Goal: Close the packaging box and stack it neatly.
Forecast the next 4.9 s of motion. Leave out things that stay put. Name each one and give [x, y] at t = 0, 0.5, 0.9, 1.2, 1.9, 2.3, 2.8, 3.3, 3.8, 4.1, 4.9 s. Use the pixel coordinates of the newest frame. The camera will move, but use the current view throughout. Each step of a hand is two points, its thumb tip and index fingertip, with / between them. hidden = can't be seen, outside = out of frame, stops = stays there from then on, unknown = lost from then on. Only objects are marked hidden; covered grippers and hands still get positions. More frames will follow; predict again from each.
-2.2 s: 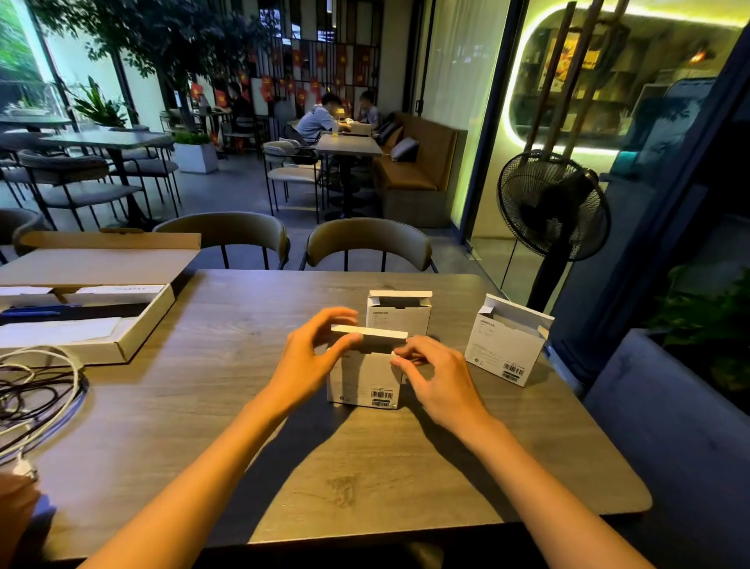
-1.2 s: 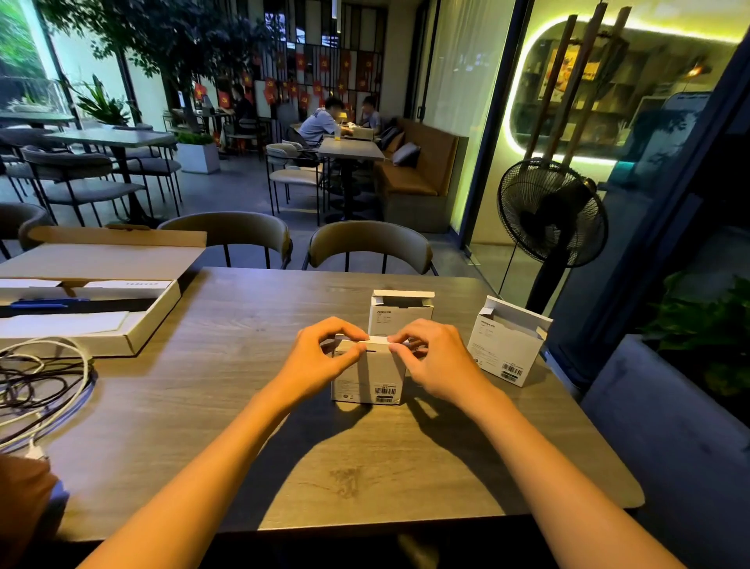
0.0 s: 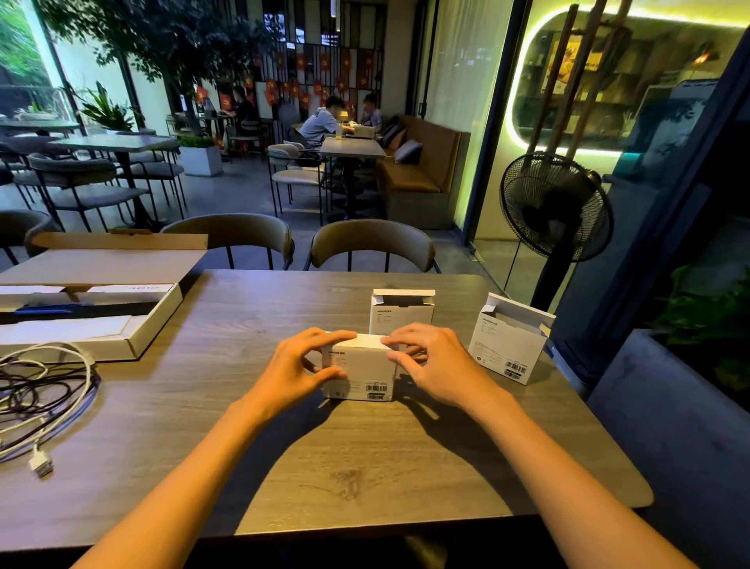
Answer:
small white packaging box: [359, 368] [314, 317] [353, 292] [385, 284] [379, 286] stops
small white packaging box: [402, 313] [402, 313] [388, 317] [389, 316] [392, 321] [392, 319] [386, 323] [383, 340] [384, 345] [384, 346] [387, 356]
left hand: [342, 371]/[349, 331] [303, 331]/[302, 295] [339, 301]/[345, 281] [371, 303]/[373, 284] [371, 318]/[369, 302] [384, 317]/[381, 303] [391, 337]/[375, 292] [389, 332]/[377, 307] [371, 309]/[369, 317] [371, 315]/[371, 319] [375, 315]/[373, 323]
right hand: [391, 352]/[383, 337] [412, 313]/[422, 267] [404, 311]/[400, 296] [404, 309]/[398, 298] [408, 315]/[402, 304] [410, 310]/[402, 299] [400, 308]/[397, 299] [401, 312]/[395, 308] [396, 319]/[394, 313] [397, 324]/[395, 316] [398, 319]/[397, 323]

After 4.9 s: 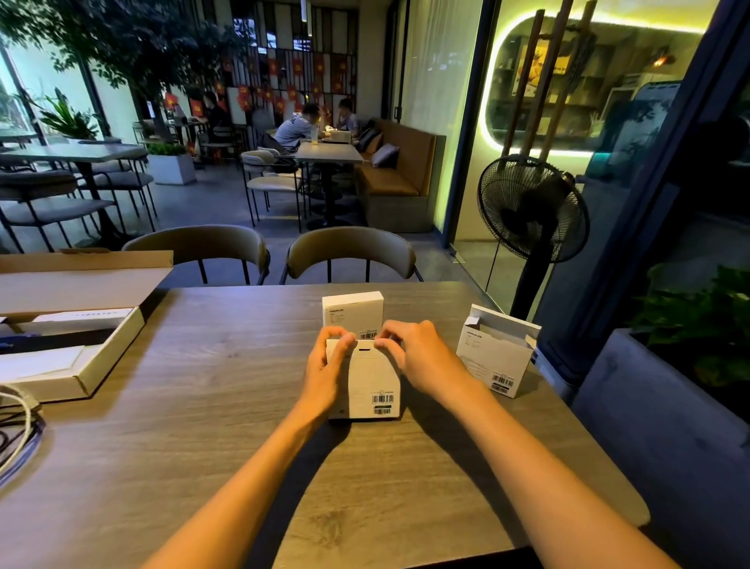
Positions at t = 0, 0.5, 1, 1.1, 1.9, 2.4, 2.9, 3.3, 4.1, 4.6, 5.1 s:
small white packaging box: [367, 381] [366, 359] [361, 361] [360, 361] [361, 356] [355, 323] [355, 339] stops
small white packaging box: [497, 352] [497, 352] [497, 352] [497, 352] [497, 352] [497, 352] [484, 353] [486, 358] [396, 359] [371, 384] [372, 385]
left hand: [353, 336]/[351, 344] [355, 343]/[358, 333] [345, 343]/[350, 328] [345, 343]/[351, 328] [355, 352]/[336, 309] [358, 371]/[302, 313] [357, 373]/[302, 318] [350, 383]/[296, 332] [375, 319]/[379, 309] [352, 359]/[352, 351] [350, 356]/[350, 351]
right hand: [378, 339]/[377, 343] [390, 336]/[385, 333] [386, 337]/[384, 339] [386, 337]/[385, 337] [384, 347]/[382, 335] [376, 339]/[377, 312] [462, 313]/[488, 302] [476, 344]/[479, 326] [393, 332]/[403, 312] [391, 359]/[386, 347] [390, 361]/[387, 353]

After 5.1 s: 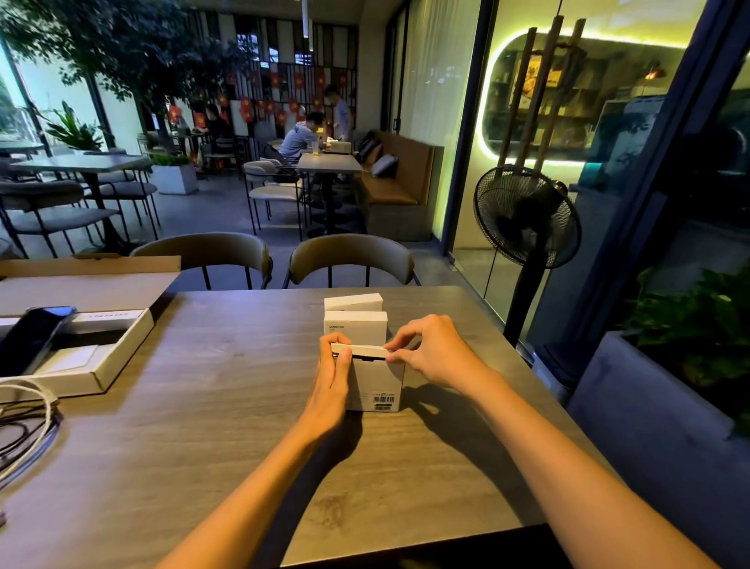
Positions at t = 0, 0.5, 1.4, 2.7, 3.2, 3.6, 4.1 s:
small white packaging box: [355, 330] [355, 330] [355, 330] [355, 330] [350, 283] [347, 282] [367, 304]
small white packaging box: [371, 379] [369, 378] [369, 378] [357, 352] [359, 338] [363, 338] [372, 353]
left hand: [351, 351]/[351, 347] [351, 347]/[352, 345] [350, 345]/[348, 348] [340, 327]/[300, 302] [346, 320]/[340, 301] [358, 327]/[341, 303] [363, 358]/[355, 329]
right hand: [388, 356]/[385, 349] [388, 353]/[385, 346] [388, 352]/[386, 346] [365, 367]/[413, 301] [361, 364]/[372, 328] [359, 359]/[379, 323] [382, 371]/[385, 359]

